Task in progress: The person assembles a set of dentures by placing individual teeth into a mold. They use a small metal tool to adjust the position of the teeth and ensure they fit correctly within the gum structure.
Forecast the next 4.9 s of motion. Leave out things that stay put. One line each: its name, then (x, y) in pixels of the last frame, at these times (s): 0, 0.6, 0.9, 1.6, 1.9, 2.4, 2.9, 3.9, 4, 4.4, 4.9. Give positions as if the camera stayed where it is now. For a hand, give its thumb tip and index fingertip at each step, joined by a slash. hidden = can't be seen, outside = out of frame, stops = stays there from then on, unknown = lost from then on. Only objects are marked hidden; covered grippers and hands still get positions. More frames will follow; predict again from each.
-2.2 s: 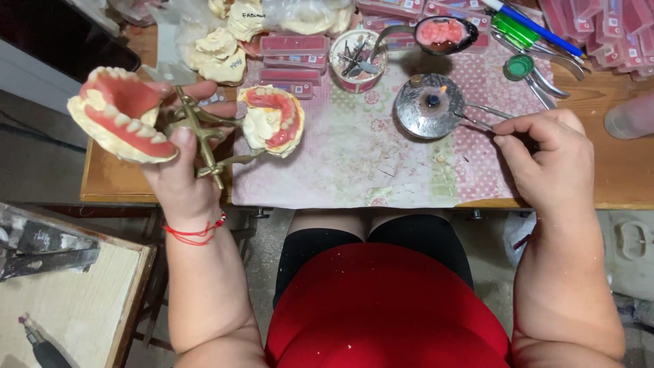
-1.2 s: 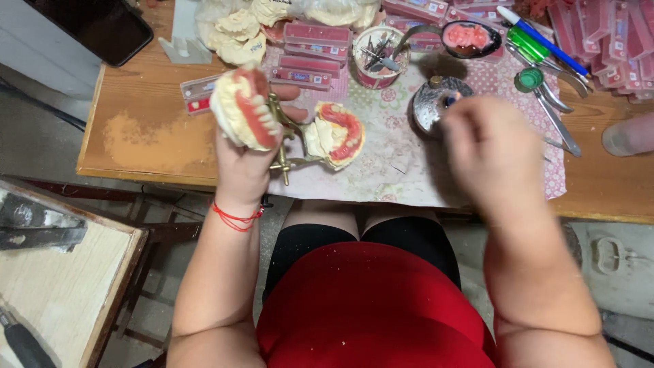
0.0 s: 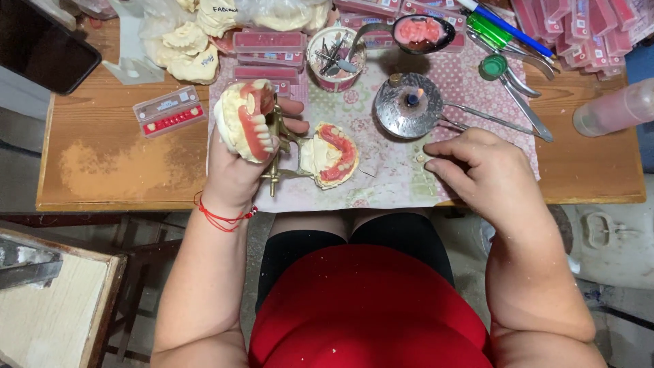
small artificial tooth: (420, 156) (420, 156) (420, 156) (420, 156) (420, 156) (419, 161) (385, 164) (336, 170) stops
right hand: (430, 162)/(428, 149) (367, 157)/(373, 159) (372, 152)/(384, 158) (480, 21)/(458, 9) (489, 79)/(494, 77) (422, 164)/(420, 154) (385, 170)/(384, 162) (338, 178)/(338, 169) (337, 178)/(337, 169) (337, 178)/(335, 172) (334, 177)/(333, 175)

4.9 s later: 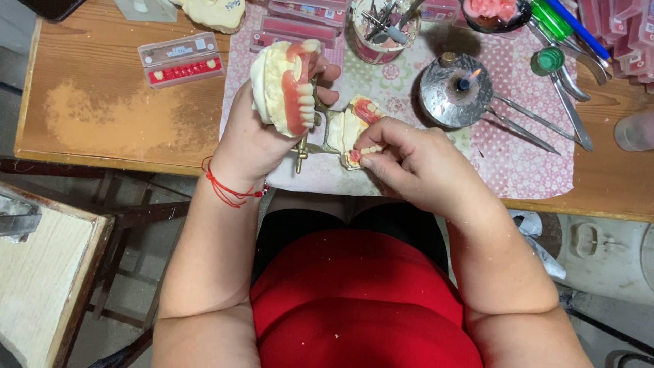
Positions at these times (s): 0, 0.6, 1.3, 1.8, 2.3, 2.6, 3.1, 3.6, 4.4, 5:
brass articulator with plaster casts: (308, 123) (308, 122) (307, 122) (307, 122) (305, 124) (302, 135) (362, 128) (407, 145) (403, 147) (355, 112)
upper wax denture: (299, 88) (299, 89) (299, 88) (298, 89) (299, 91) (244, 100) (355, 85) (410, 157) (403, 157) (352, 97)
left hand: (317, 122)/(319, 63) (321, 118)/(321, 64) (319, 119)/(320, 65) (320, 120)/(320, 66) (318, 120)/(315, 65) (300, 132)/(316, 69) (381, 92)/(388, 61) (390, 110)/(403, 102) (400, 114)/(396, 102) (368, 86)/(361, 38)
right hand: (366, 159)/(364, 156) (365, 159)/(365, 158) (365, 161)/(366, 156) (365, 160)/(365, 158) (384, 165)/(394, 126) (394, 226)/(435, 120) (390, 237)/(439, 99) (417, 227)/(445, 77) (403, 220)/(430, 87) (365, 176)/(398, 84)

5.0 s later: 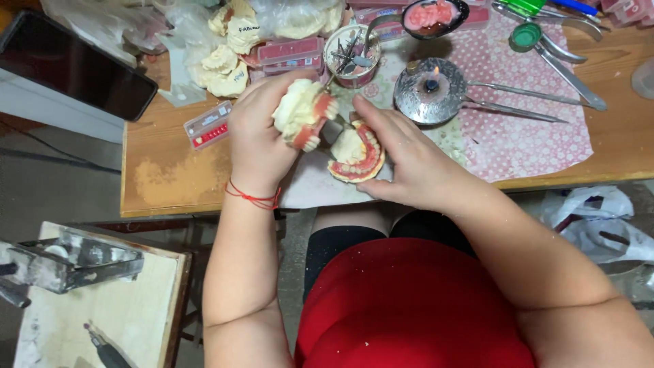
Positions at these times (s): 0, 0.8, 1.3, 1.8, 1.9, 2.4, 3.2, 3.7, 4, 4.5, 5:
brass articulator with plaster casts: (327, 131) (301, 130) (301, 129) (299, 129) (300, 128) (300, 128) (300, 128) (300, 128) (301, 128) (298, 127) (294, 134)
upper wax denture: (317, 121) (268, 102) (268, 102) (268, 102) (268, 102) (268, 102) (268, 102) (268, 102) (268, 102) (274, 99) (254, 93)
left hand: (326, 109)/(312, 76) (288, 174)/(268, 168) (344, 178)/(343, 168) (347, 175)/(347, 171) (347, 174)/(347, 170) (347, 174)/(349, 170) (344, 174)/(345, 170) (346, 180)/(341, 162) (263, 170)/(264, 174) (285, 147)/(243, 85) (276, 108)/(251, 75)
right hand: (358, 182)/(359, 100) (354, 184)/(354, 109) (351, 182)/(350, 109) (351, 180)/(351, 109) (351, 180)/(351, 109) (351, 181)/(351, 108) (351, 182)/(351, 108) (350, 182)/(352, 108) (353, 184)/(352, 108) (353, 185)/(352, 106) (361, 201)/(352, 123)

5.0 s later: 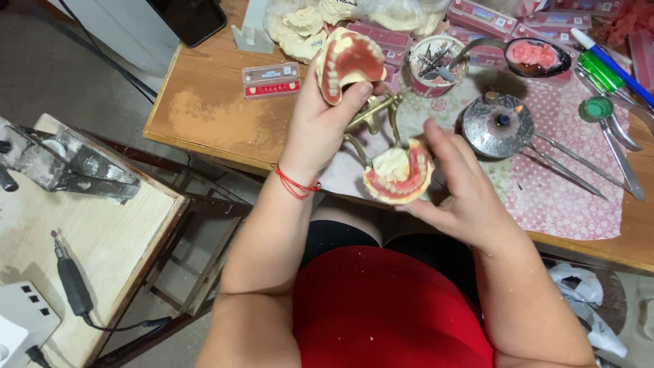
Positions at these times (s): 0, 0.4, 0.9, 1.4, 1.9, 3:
brass articulator with plaster casts: (370, 118) (414, 157) (416, 162) (417, 161) (438, 161) (439, 168)
upper wax denture: (348, 63) (413, 162) (416, 164) (416, 166) (448, 166) (446, 181)
left hand: (370, 86)/(355, 45) (407, 129)/(429, 103) (412, 141)/(438, 109) (397, 145)/(417, 113) (398, 173)/(431, 111) (416, 215)/(439, 130)
right hand: (402, 205)/(430, 127) (418, 220)/(452, 114) (409, 215)/(451, 121) (429, 211)/(436, 122) (466, 211)/(457, 121) (440, 221)/(458, 119)

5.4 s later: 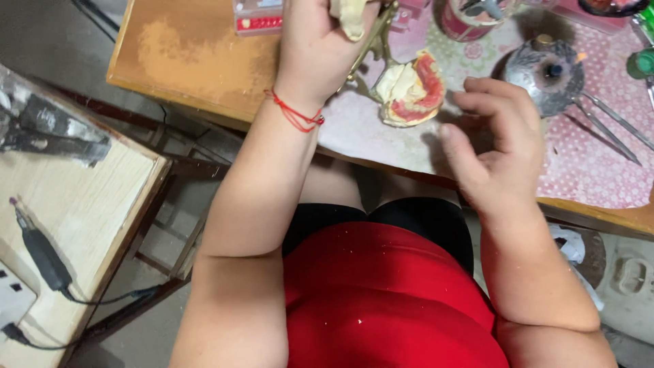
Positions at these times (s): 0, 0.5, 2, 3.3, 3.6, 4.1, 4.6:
brass articulator with plaster casts: hidden (372, 49) (369, 56) (405, 66) (398, 67) (387, 71) (387, 71)
right hand: (446, 124)/(457, 99) (405, 120)/(413, 106) (411, 167)/(467, 54) (414, 152)/(470, 51) (416, 153)/(474, 54) (513, 142)/(516, 120) outside/(623, 200)

